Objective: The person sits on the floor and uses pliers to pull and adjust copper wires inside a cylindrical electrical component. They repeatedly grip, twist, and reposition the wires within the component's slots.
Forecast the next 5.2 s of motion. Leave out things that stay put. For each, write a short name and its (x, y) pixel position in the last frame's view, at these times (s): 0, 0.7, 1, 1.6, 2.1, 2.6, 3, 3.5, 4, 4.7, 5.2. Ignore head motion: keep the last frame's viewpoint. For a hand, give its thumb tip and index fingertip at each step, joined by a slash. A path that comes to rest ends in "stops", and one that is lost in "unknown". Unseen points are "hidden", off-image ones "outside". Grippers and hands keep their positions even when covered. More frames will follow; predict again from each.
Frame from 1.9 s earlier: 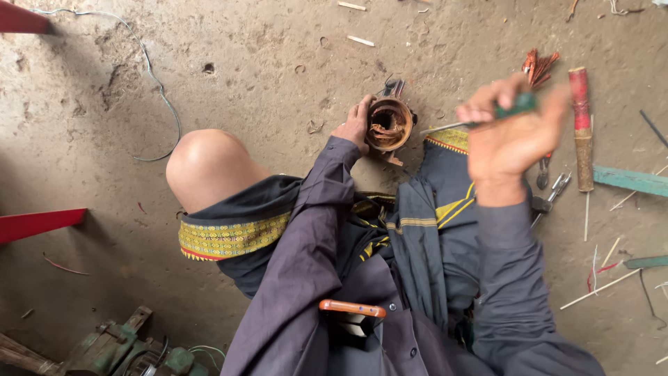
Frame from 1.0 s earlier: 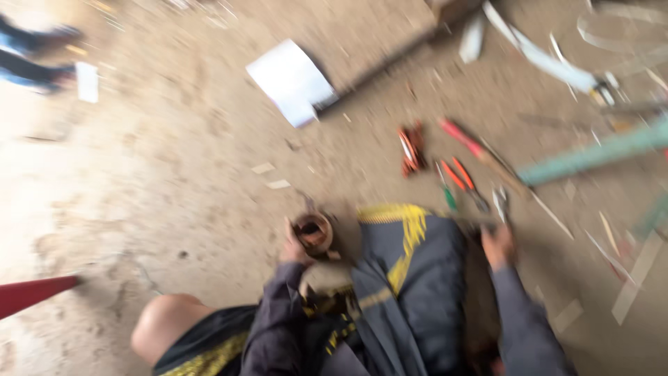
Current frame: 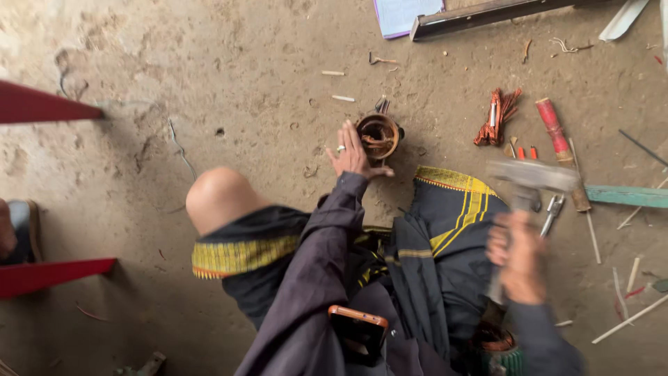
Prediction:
green-handled screwdriver: (514, 150) (514, 150) (514, 150) (514, 150) (514, 150) (514, 150) (523, 167) (466, 144) (389, 161) (381, 176) (389, 171)
metal hammer: (527, 195) (425, 136) (449, 176) (523, 275) (503, 251) (524, 233) (531, 222) (531, 222) (531, 222) (531, 222) hidden
left hand: (390, 174)/(348, 118) (335, 206)/(326, 191) (356, 165)/(358, 148) (364, 143)/(360, 144) (344, 100)/(336, 85) (384, 178)/(352, 143) (368, 181)/(343, 139) (361, 167)/(348, 133) (364, 167)/(355, 134) (353, 167)/(353, 133) (357, 167)/(354, 130)
right hand: (521, 212)/(504, 226) (420, 152)/(422, 163) (445, 193)/(440, 198) (516, 292)/(501, 297) (503, 270)/(500, 277) (517, 243)/(524, 257) (504, 178)/(522, 171) (472, 163)/(473, 154) (408, 180)/(413, 171) (390, 194)/(395, 183) (411, 178)/(415, 171)

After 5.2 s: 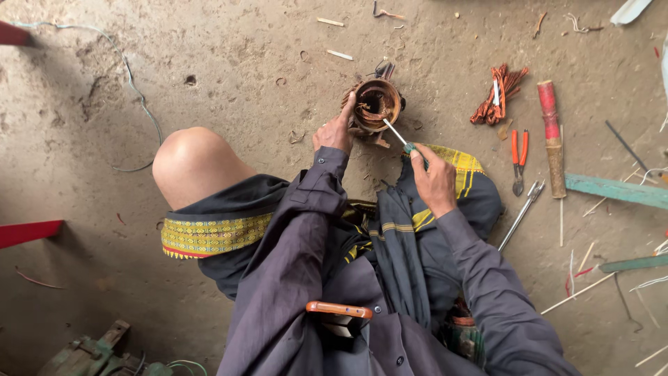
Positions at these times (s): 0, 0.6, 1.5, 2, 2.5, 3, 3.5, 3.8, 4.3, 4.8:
green-handled screwdriver: (405, 143) (408, 137) (387, 128) (379, 138) (392, 122) (380, 125) (369, 130) (409, 137) (475, 148) (488, 162)
left hand: (350, 133)/(351, 91) (357, 132)/(349, 91) (373, 128)/(353, 89) (371, 127)/(355, 88) (375, 128)/(354, 89) (378, 127)/(355, 90) (371, 136)/(357, 89) (367, 121)/(359, 92) (359, 109)/(368, 99) (352, 117)/(350, 113)
right hand: (414, 151)/(416, 143) (415, 148)/(417, 142) (399, 133)/(404, 138) (385, 149)/(389, 140) (406, 128)/(410, 129) (398, 133)/(401, 137) (372, 139)/(379, 133) (388, 89)/(397, 87) (473, 148)/(479, 144) (483, 171)/(489, 166)

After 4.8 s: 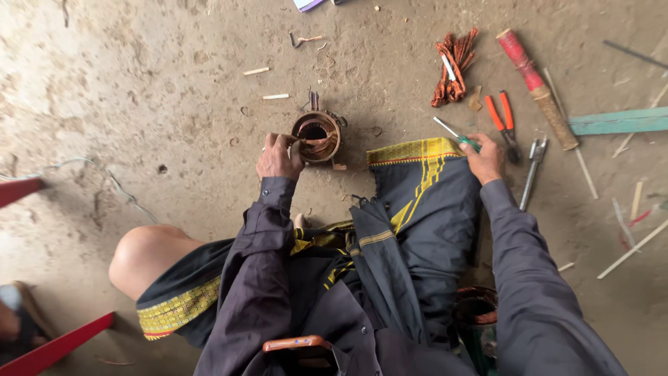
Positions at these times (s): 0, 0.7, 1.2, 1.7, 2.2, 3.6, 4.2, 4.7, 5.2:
cylindrical motor stator with copper windings: (316, 138) (306, 169) (300, 158) (300, 158) (300, 158) (300, 158) (305, 143) (302, 144) (310, 142)
green-handled screwdriver: (460, 138) (457, 154) stops
orange-handled pliers: (505, 124) (509, 139) (501, 141) (390, 214) (364, 235) (370, 257) (341, 196) (337, 184) (338, 182)
left hand: (297, 144)/(293, 142) (285, 169)/(274, 162) (342, 200)/(339, 182) (334, 193)/(343, 183) (339, 216)/(350, 207) (354, 260)/(367, 247) (303, 159)/(303, 151) (304, 163)/(301, 152) (306, 153)/(304, 150)
right hand: (464, 147)/(471, 139) (510, 158)/(528, 148) (492, 157)/(482, 151) (444, 245)/(433, 201) (370, 227)/(371, 234) (369, 276)/(368, 277) (345, 209)/(342, 209) (337, 195)/(338, 192) (339, 194)/(341, 192)

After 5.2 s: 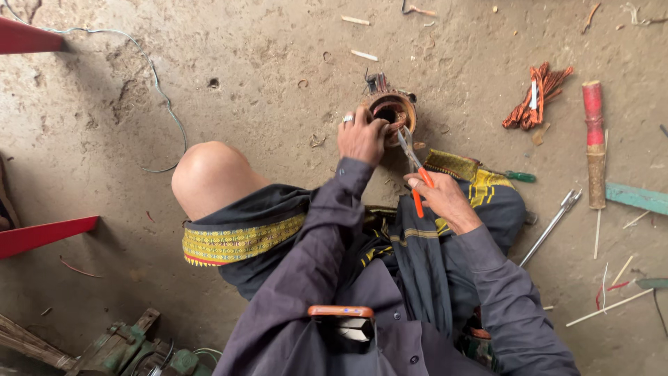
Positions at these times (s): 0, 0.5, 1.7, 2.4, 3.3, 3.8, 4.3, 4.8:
orange-handled pliers: (414, 169) (417, 167) (409, 166) (395, 165) (406, 153) (395, 154) (392, 147) (388, 144)
left hand: (384, 128)/(381, 124) (372, 125)/(371, 122) (378, 127)/(381, 124) (375, 130)/(380, 124) (397, 142)/(352, 100) (371, 136)/(352, 99) (377, 168)/(368, 176) (372, 164)/(370, 168)
right hand: (412, 181)/(408, 179) (414, 180)/(407, 178) (405, 177)/(406, 174) (392, 171)/(388, 176) (408, 160)/(406, 162) (391, 164)/(387, 174) (408, 150)/(403, 168) (401, 142)/(395, 160)

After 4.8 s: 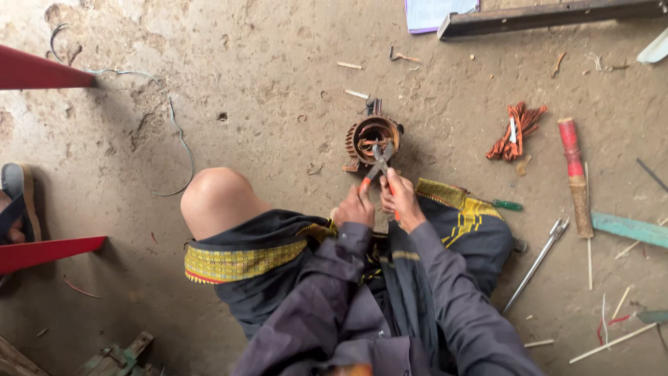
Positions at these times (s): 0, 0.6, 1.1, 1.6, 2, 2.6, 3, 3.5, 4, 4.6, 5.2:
orange-handled pliers: (380, 171) (379, 174) (385, 169) (386, 170) (378, 166) (382, 160) (377, 155) (382, 157) (385, 160) (384, 168) (387, 166)
left hand: (366, 190)/(364, 194) (370, 182)/(380, 187) (371, 172)/(375, 173) (355, 135)/(351, 121) (358, 137)/(353, 124) (361, 173)/(358, 176) (366, 172)/(368, 175) (377, 175)/(385, 180) (388, 184)/(391, 185) (393, 173)/(383, 167) (395, 171)/(391, 170)
right hand: (391, 170)/(385, 185) (380, 191)/(381, 192) (379, 189)/(380, 197) (385, 174)/(381, 176) (377, 177)/(378, 180) (388, 165)/(384, 181) (377, 158)/(375, 177) (379, 164)/(387, 173) (380, 170)/(383, 180) (385, 198)/(410, 180) (384, 187)/(386, 194)

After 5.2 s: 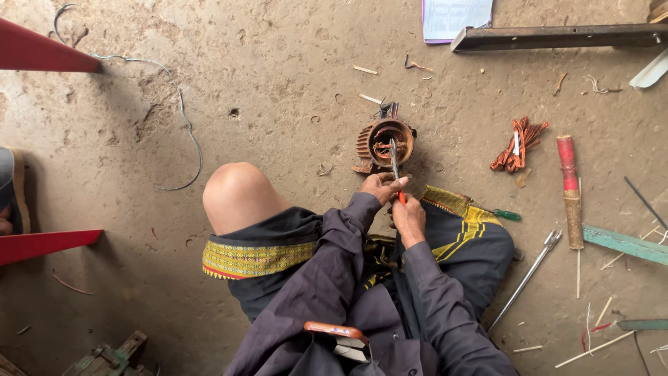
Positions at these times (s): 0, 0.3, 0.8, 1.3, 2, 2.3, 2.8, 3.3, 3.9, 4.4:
orange-handled pliers: (397, 174) (398, 174) (400, 175) (399, 174) (397, 168) (416, 157) (414, 184) (393, 188) (382, 177) (374, 180)
left hand: (405, 180)/(399, 179) (407, 181)/(399, 178) (409, 182)/(400, 180) (406, 183)/(396, 179) (392, 172)/(401, 193) (403, 174)/(404, 194) (399, 173)/(398, 203) (375, 181)/(365, 209) (368, 171)/(356, 198) (361, 169)/(352, 196)
right hand: (395, 194)/(395, 202) (395, 193)/(395, 202) (397, 194)/(399, 199) (395, 195)/(391, 204) (400, 178)/(395, 181) (424, 169)/(414, 175) (445, 223)/(452, 195) (454, 318)/(468, 292) (483, 316)/(459, 339) (448, 302)/(442, 330)

